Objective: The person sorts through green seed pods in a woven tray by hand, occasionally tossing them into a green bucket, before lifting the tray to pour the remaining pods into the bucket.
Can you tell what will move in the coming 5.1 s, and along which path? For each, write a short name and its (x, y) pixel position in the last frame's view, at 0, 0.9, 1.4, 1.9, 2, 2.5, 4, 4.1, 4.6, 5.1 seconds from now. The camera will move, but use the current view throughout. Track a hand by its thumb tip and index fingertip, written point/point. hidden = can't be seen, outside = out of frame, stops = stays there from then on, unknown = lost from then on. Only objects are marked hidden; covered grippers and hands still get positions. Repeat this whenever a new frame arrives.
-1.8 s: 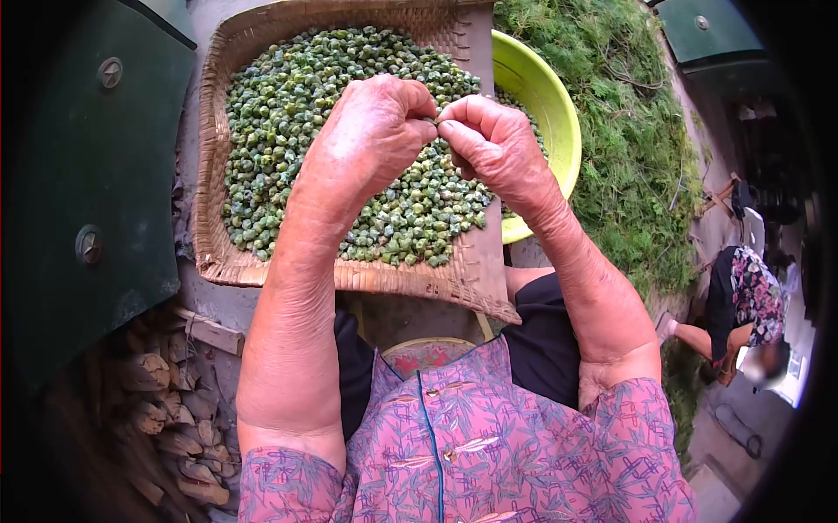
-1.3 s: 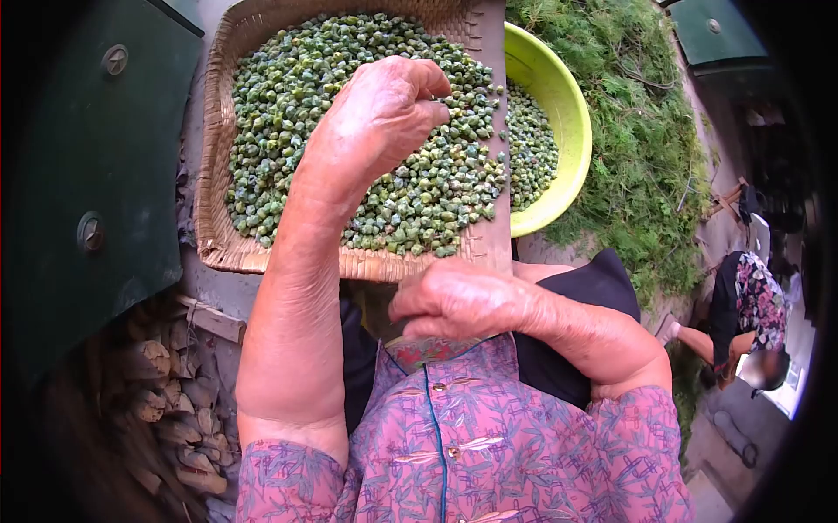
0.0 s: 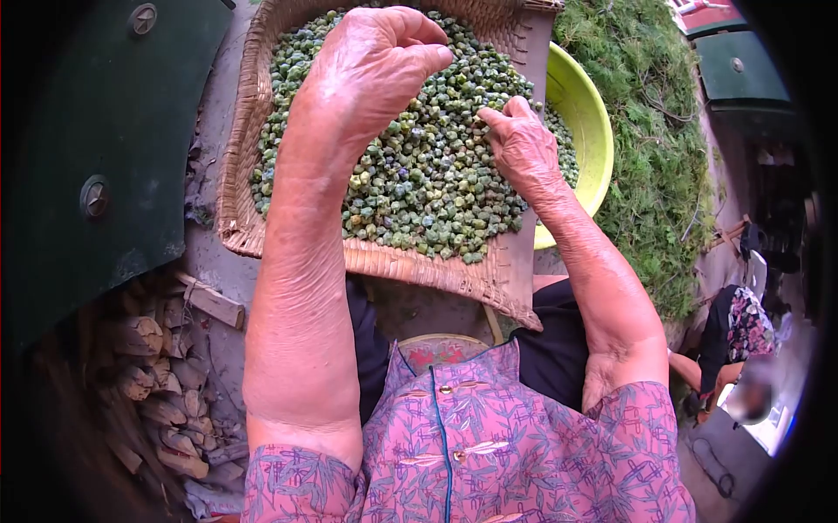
left hand: (452, 57)/(441, 42) (460, 62)/(450, 51) (461, 65)/(453, 54) (466, 63)/(457, 53) (470, 63)/(458, 53) (467, 69)/(454, 55) (471, 59)/(458, 62) (470, 61)/(459, 60) (471, 58)/(461, 58) (477, 66)/(468, 57)
right hand: (491, 134)/(484, 128) (480, 157)/(470, 138) (436, 203)/(424, 197) (494, 139)/(485, 125) (478, 162)/(469, 143) (486, 201)/(477, 196) (467, 155)/(468, 150) (457, 170)/(456, 165) (458, 158)/(454, 152) (463, 173)/(449, 174)

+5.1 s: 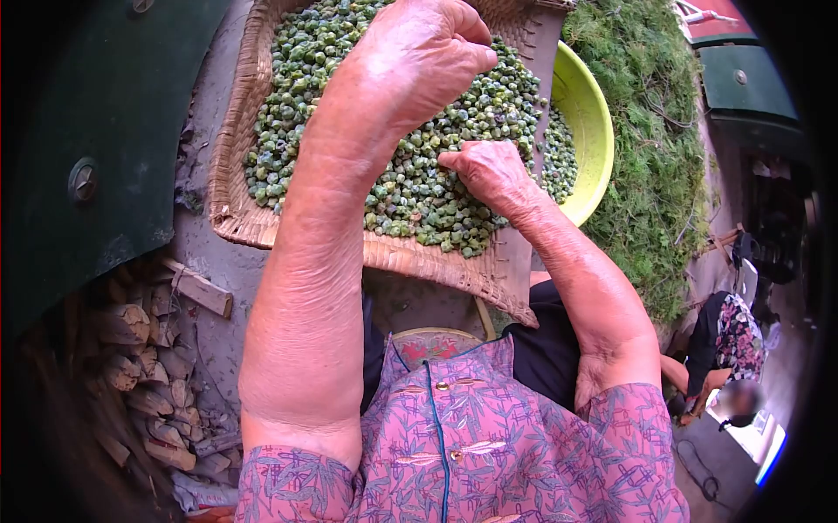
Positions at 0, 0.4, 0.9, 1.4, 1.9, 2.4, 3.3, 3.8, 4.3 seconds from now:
left hand: (501, 55)/(489, 46) (501, 56)/(488, 48) (494, 50)/(483, 46) (510, 61)/(496, 56) (511, 60)/(498, 53) (515, 64)/(500, 55) (508, 60)/(494, 54) (501, 62)/(488, 49) (461, 13)/(453, 13)
right hand: (466, 165)/(451, 166) (458, 167)/(452, 170) (455, 170)/(457, 167) (460, 231)/(456, 225) (462, 180)/(462, 176) (487, 153)/(487, 156) (488, 149)/(486, 153) (481, 166)/(477, 168) (440, 251)/(417, 245)

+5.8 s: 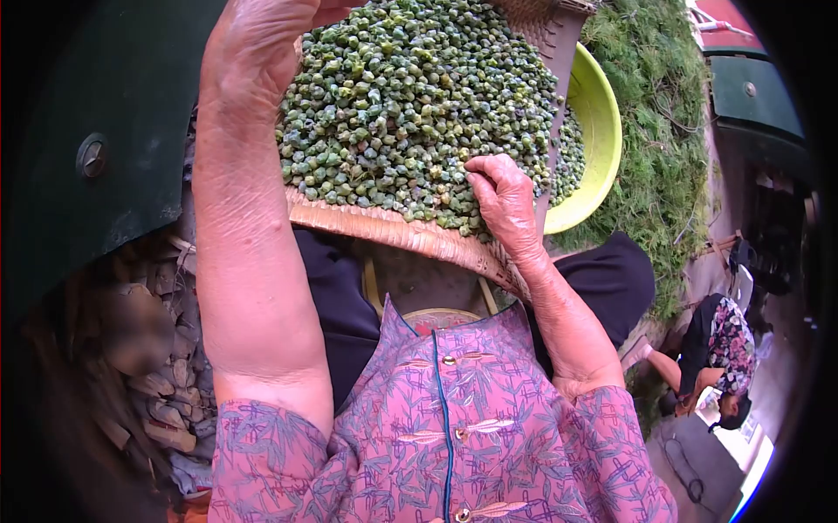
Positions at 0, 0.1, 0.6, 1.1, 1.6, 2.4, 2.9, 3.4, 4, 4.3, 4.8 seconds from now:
woven wicker tray: (409, 111) (409, 111) (409, 111) (457, 111) (453, 107) (454, 113) (453, 113) (441, 118) (431, 107) stops
left hand: outside outside (257, 95)/(250, 75) (260, 152)/(263, 110) (264, 166)/(263, 122) (329, 179)/(328, 168) (412, 259)/(411, 241) (412, 250)/(417, 233) (423, 256)/(420, 249) (416, 259)/(418, 247) (413, 243)/(418, 228)
right hand: (474, 179)/(473, 169) (481, 183)/(479, 173) (494, 225)/(494, 216) (558, 231)/(570, 218) (529, 245)/(549, 223) (531, 259)/(548, 239) (530, 263)/(542, 241) (548, 265)/(549, 252) (548, 258)/(552, 242) (548, 265)/(549, 248) (531, 235)/(528, 233)

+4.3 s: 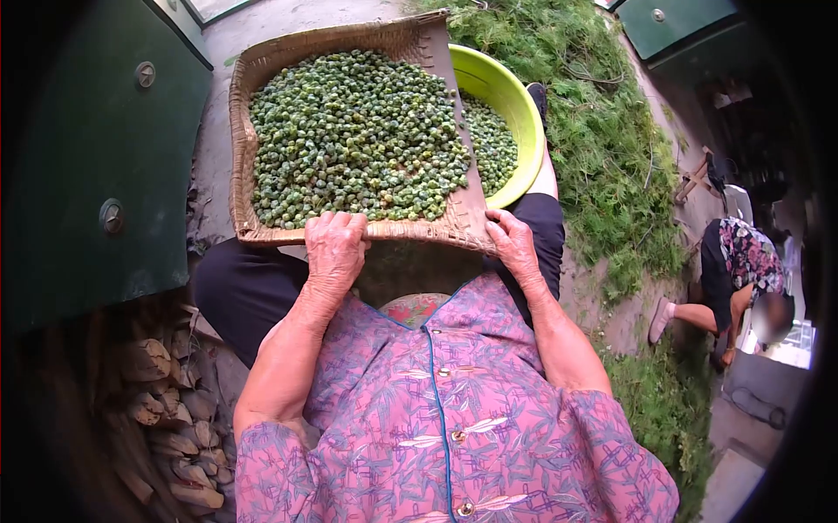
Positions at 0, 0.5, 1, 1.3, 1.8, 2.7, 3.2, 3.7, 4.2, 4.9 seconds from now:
lime green plastic basin: (477, 129) (477, 129) (477, 129) (479, 158) (478, 162) (484, 151) stops
left hand: (365, 244)/(360, 229) (362, 235)/(360, 218) (359, 235)/(360, 216) (361, 236)/(361, 216) (351, 227)/(354, 219) (328, 154)/(329, 140) (283, 109)/(286, 108) (309, 115)/(313, 112) (316, 121)/(320, 118) (314, 120)/(318, 119)
right hand: (489, 224)/(488, 212) (481, 216)/(478, 217) (482, 208)/(478, 209) (465, 238)/(465, 236) (454, 255)/(458, 249) (448, 215)/(448, 192) (468, 180)/(470, 162) (408, 232)/(407, 209) (438, 189)/(438, 183) (447, 178)/(441, 162)

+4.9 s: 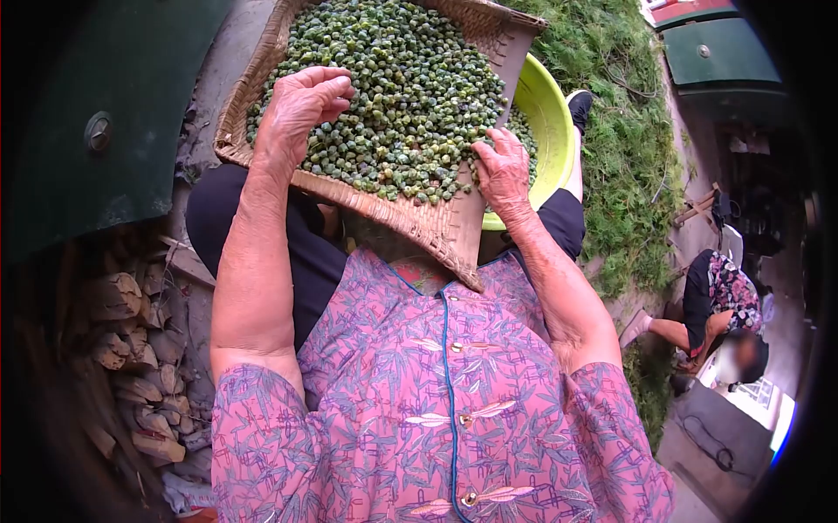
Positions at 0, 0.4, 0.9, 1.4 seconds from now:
right hand: (474, 164)/(472, 146) (383, 197)/(367, 177) (485, 170)/(481, 148) (430, 191)/(424, 170)

